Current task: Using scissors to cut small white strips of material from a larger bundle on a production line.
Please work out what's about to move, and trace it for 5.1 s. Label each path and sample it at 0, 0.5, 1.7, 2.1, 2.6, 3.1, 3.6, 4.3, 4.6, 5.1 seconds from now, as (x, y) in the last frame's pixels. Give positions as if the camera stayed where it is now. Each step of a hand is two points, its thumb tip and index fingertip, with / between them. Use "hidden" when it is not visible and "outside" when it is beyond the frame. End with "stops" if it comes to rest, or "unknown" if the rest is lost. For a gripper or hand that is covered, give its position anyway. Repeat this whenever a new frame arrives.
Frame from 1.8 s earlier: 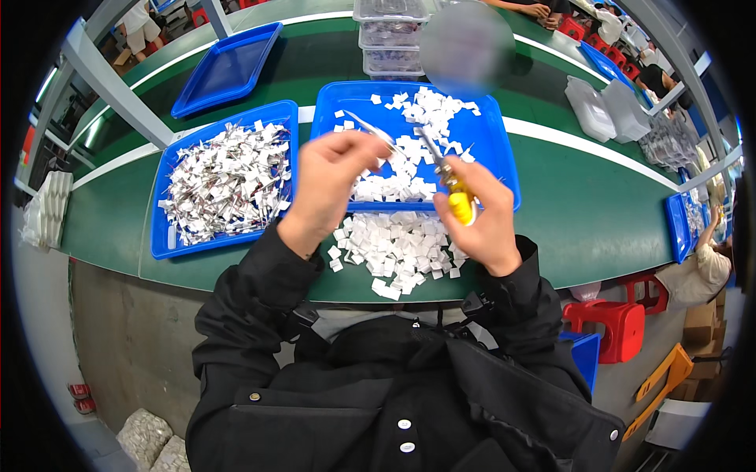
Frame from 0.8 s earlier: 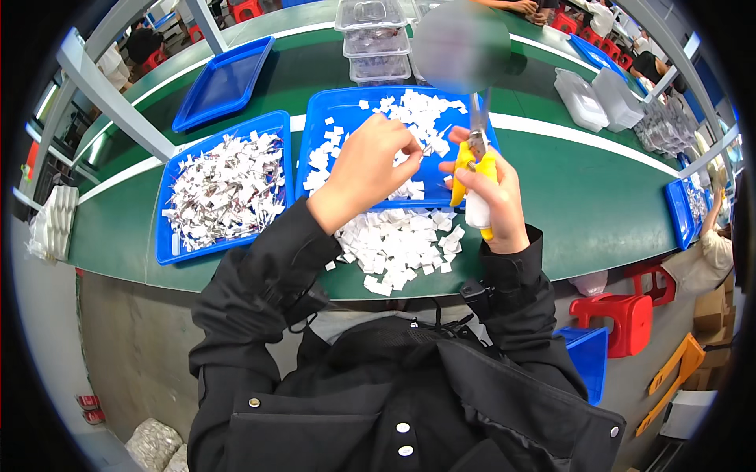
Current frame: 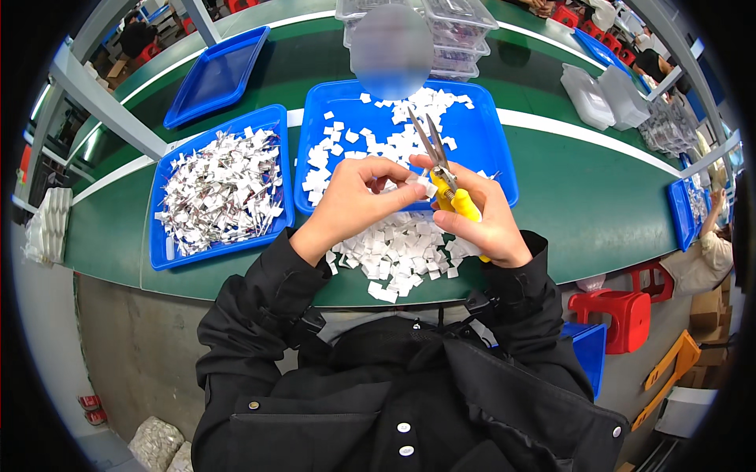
yellow-handled scissors: (446, 183) (436, 190) (426, 195) (485, 167) (536, 160) (460, 179) (452, 191) (446, 201) (440, 206) (447, 196)
thin strip with white tabs: (424, 184) (422, 192) (389, 162) (228, 116) hidden hidden hidden hidden hidden hidden
thin strip with white tabs: hidden hidden hidden hidden (461, 186) (385, 160) (412, 185) (415, 201) (413, 210) (401, 183)
left hand: (414, 191)/(410, 185) (411, 196)/(409, 197) (387, 158)/(390, 167) (251, 121)/(272, 109) (445, 187)/(446, 178) (373, 169)/(387, 163) (397, 191)/(395, 181) (397, 195)/(398, 202) (400, 208)/(399, 209) (390, 192)/(388, 182)
right hand: (438, 220)/(420, 162) (431, 225)/(416, 165) (426, 217)/(425, 181) (458, 183)/(459, 148) (519, 160)/(525, 124) (454, 204)/(432, 162) (446, 226)/(420, 171) (438, 241)/(413, 181) (434, 248)/(408, 189) (435, 233)/(419, 172)

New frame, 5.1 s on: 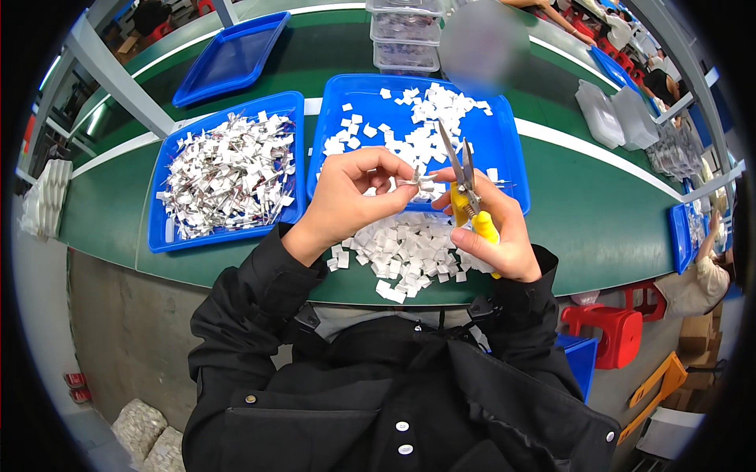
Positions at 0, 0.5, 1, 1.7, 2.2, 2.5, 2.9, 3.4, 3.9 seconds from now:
yellow-handled scissors: (468, 201) (451, 207) (448, 208) (546, 178) (579, 179) (539, 168) (479, 187) (478, 200) (465, 209)
thin strip with white tabs: (422, 183) (413, 171) (408, 172) (238, 106) hidden hidden hidden hidden hidden
thin strip with white tabs: hidden hidden hidden hidden (491, 182) (465, 149) (428, 180) (438, 200) (441, 209)
left hand: (410, 191)/(408, 181) (397, 173)/(396, 168) (405, 179)/(404, 175) (279, 111)/(310, 106) (476, 173)/(471, 168) (444, 156)/(442, 152) (412, 189)/(410, 182) (425, 208)/(422, 191) (427, 214)/(425, 199)
right hand: (453, 237)/(442, 174) (442, 236)/(437, 182) (443, 232)/(436, 181) (529, 197)/(532, 144) (583, 188)/(590, 150) (532, 189)/(521, 138) (471, 216)/(453, 165) (467, 235)/(447, 178) (452, 240)/(437, 179)

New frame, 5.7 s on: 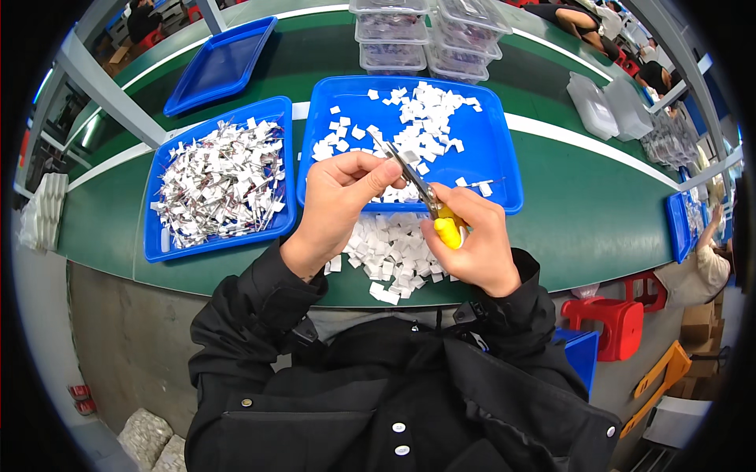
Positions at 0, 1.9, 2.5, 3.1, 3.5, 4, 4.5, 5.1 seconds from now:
yellow-handled scissors: (435, 210) (457, 204) (452, 203) (436, 204) (435, 207) (473, 196) (575, 162) (578, 174)
thin strip with white tabs: (483, 186) (414, 183) (415, 180) (392, 168) (391, 164) hidden hidden hidden
left hand: (392, 171)/(398, 174) (415, 206)/(415, 189) (410, 193)/(409, 191) (390, 177)/(393, 176) (391, 175)/(393, 177) (233, 134)/(292, 107) (290, 121)/(322, 112) (324, 205)/(333, 206)
right hand: (429, 227)/(430, 188) (461, 241)/(426, 200) (468, 240)/(425, 194) (437, 235)/(429, 185) (439, 232)/(436, 190) (458, 216)/(460, 164) (559, 165)/(580, 154) (509, 161)/(518, 168)

